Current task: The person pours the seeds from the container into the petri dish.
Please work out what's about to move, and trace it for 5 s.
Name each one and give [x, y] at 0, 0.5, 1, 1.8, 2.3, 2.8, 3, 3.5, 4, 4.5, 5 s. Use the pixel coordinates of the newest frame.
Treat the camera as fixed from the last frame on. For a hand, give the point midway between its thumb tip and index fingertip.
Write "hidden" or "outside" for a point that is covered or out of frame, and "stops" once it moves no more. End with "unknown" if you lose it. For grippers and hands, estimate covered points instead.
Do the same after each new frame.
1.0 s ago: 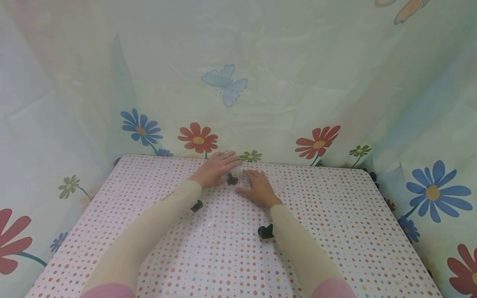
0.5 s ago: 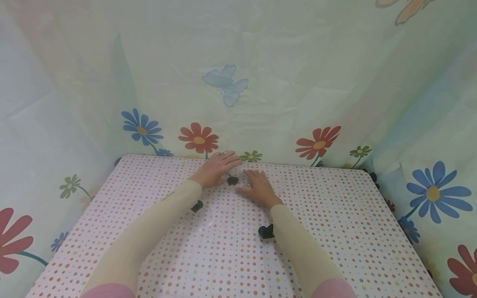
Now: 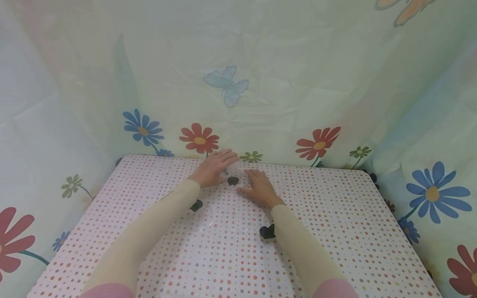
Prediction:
clear plastic seed container: [222, 167] [224, 168] [232, 168] [245, 168] [248, 168] [251, 168] [252, 169] [255, 170] [257, 170] [260, 171] [262, 171]
left hand: [243, 169] [244, 169] [253, 170] [265, 171] [270, 172] [271, 170] [272, 171] [275, 171] [276, 172] [280, 173] unknown
right hand: [251, 179] [256, 178] [268, 179] [280, 181] [284, 181] unknown

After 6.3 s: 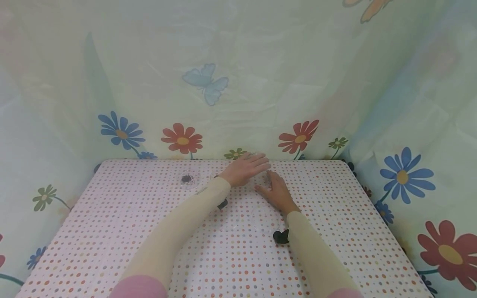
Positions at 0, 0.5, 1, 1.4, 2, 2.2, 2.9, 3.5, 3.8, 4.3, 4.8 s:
clear plastic seed container: [253, 169] [254, 169] [254, 168] [252, 167] [249, 167] [247, 168] [235, 169] [232, 167] [229, 168] [226, 169] [219, 167]
left hand: [270, 169] [271, 169] [272, 168] [268, 167] [264, 167] [262, 168] [252, 168] [246, 167] [243, 168] [238, 168] [229, 168]

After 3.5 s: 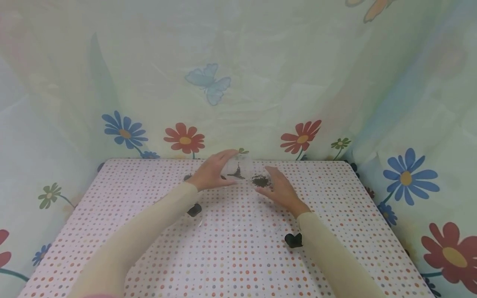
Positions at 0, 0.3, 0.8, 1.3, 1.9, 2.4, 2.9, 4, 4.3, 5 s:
clear plastic seed container: [234, 167] [231, 168] [228, 169] [221, 167] [203, 169] [194, 168] [182, 169] [165, 173] [162, 173] [159, 176]
left hand: [248, 168] [245, 168] [240, 168] [231, 168] [215, 167] [207, 166] [195, 167] [178, 168] [176, 169] [171, 171]

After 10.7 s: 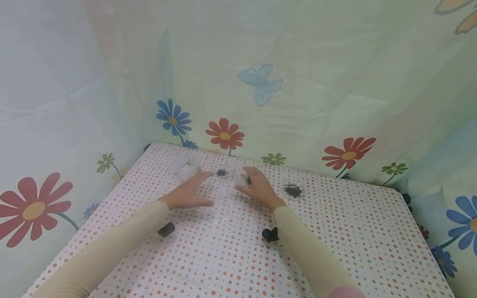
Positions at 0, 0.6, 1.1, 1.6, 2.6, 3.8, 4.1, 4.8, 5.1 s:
clear petri dish lid: [220, 211] [220, 211] [220, 211] [220, 209] [221, 205] [223, 188] [224, 184] [226, 180] [226, 179]
left hand: [224, 188] [227, 199] [230, 205] [230, 209] [231, 204] unknown

